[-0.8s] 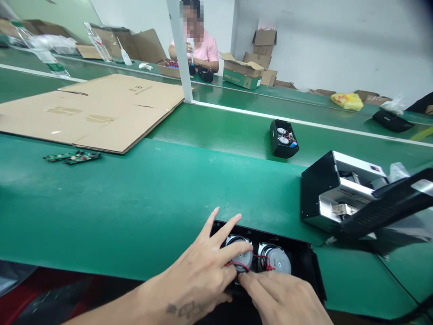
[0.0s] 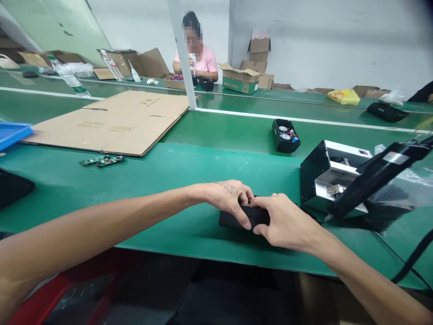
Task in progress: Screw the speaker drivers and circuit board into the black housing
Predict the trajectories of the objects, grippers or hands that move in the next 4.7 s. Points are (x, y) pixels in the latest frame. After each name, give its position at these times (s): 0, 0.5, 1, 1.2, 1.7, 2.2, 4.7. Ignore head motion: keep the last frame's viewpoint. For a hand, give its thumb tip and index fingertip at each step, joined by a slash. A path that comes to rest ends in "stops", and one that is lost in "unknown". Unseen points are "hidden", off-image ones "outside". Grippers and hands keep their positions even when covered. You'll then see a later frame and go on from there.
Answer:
black speaker housing: (260, 217) (262, 216) (264, 214) (261, 214) (267, 218) (264, 239) (266, 229)
left hand: (250, 232)/(239, 220) (252, 235)/(239, 219) (253, 231)/(241, 218) (251, 230)/(240, 217) (254, 241)/(241, 227) (243, 257)/(237, 248) (253, 255)/(246, 244)
right hand: (261, 227)/(249, 219) (253, 229)/(249, 220) (253, 227)/(252, 221) (253, 227)/(260, 221) (255, 235)/(244, 220) (351, 173)/(357, 174) unknown

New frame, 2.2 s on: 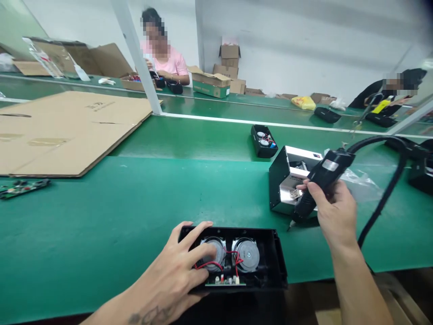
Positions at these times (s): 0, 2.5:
black speaker housing: (233, 260) (236, 247)
left hand: (210, 289)/(202, 280) (223, 281)/(213, 271)

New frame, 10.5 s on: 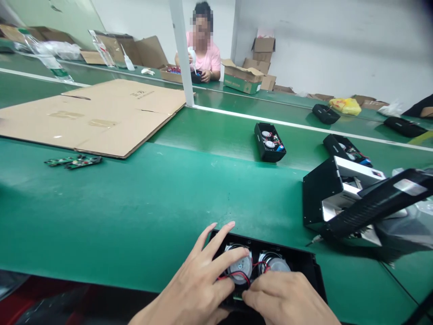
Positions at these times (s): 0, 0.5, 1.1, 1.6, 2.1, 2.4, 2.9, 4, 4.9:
black speaker housing: (264, 275) (274, 254) (259, 254) (261, 250) (265, 272) (264, 271) (256, 257) (266, 259) (264, 259)
black electric screwdriver: (379, 206) (379, 206) (379, 206) (379, 206) (379, 206) (408, 226) outside hidden hidden
left hand: (229, 295)/(227, 290) (240, 291)/(241, 271) (243, 282)/(233, 265) (249, 285)/(233, 262) (234, 307)/(228, 291) (236, 301)/(228, 289) (235, 275)/(235, 280) (253, 291)/(242, 281) (251, 293)/(243, 280)

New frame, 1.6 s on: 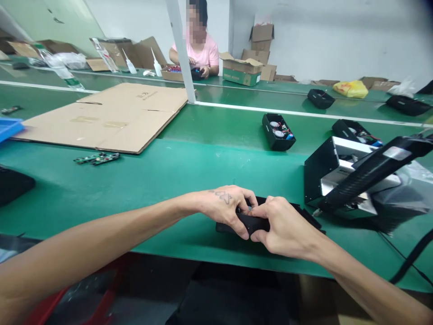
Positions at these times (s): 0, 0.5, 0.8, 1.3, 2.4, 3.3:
black speaker housing: (262, 219) (268, 240) (267, 240) (260, 229) (268, 230) (267, 231)
black electric screwdriver: (369, 173) (369, 173) (392, 188) outside outside outside
left hand: (253, 244)/(239, 229) (242, 267)/(237, 255) (244, 263)/(236, 253) (242, 243)/(242, 246) (258, 255)/(248, 247) (256, 257)/(249, 246)
right hand: (256, 237)/(247, 237) (369, 174)/(398, 161) (346, 181)/(353, 178) (430, 149)/outside outside (361, 239)/(381, 250)

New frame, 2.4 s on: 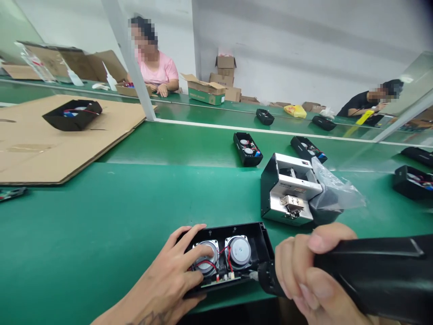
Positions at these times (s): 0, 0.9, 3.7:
black speaker housing: (223, 258) (222, 259) (229, 247)
black electric screwdriver: (348, 275) (328, 281) hidden
left hand: (210, 294)/(197, 287) (209, 297)/(199, 286) (216, 291)/(214, 280)
right hand: (314, 265)/(315, 251) (265, 271)/(281, 277) unknown

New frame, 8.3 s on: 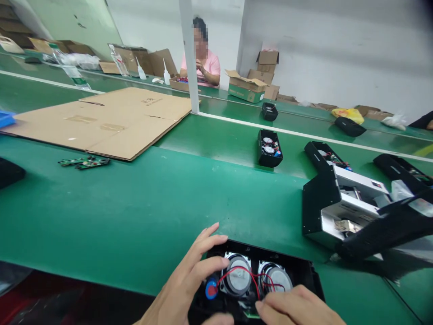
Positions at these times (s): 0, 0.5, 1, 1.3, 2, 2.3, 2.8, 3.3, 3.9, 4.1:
black speaker housing: (257, 284) (264, 286) (266, 278) (257, 266) (258, 265) (258, 263) (259, 259) (259, 248) (259, 251) (258, 252)
left hand: (222, 298)/(229, 265) (234, 302)/(227, 298) (232, 312)/(240, 291) (244, 297)/(228, 260) (241, 299)/(224, 264) (246, 291)/(226, 265) (236, 258)/(234, 254) (237, 243)/(242, 241) (242, 254)/(238, 244) (237, 274)/(233, 249)

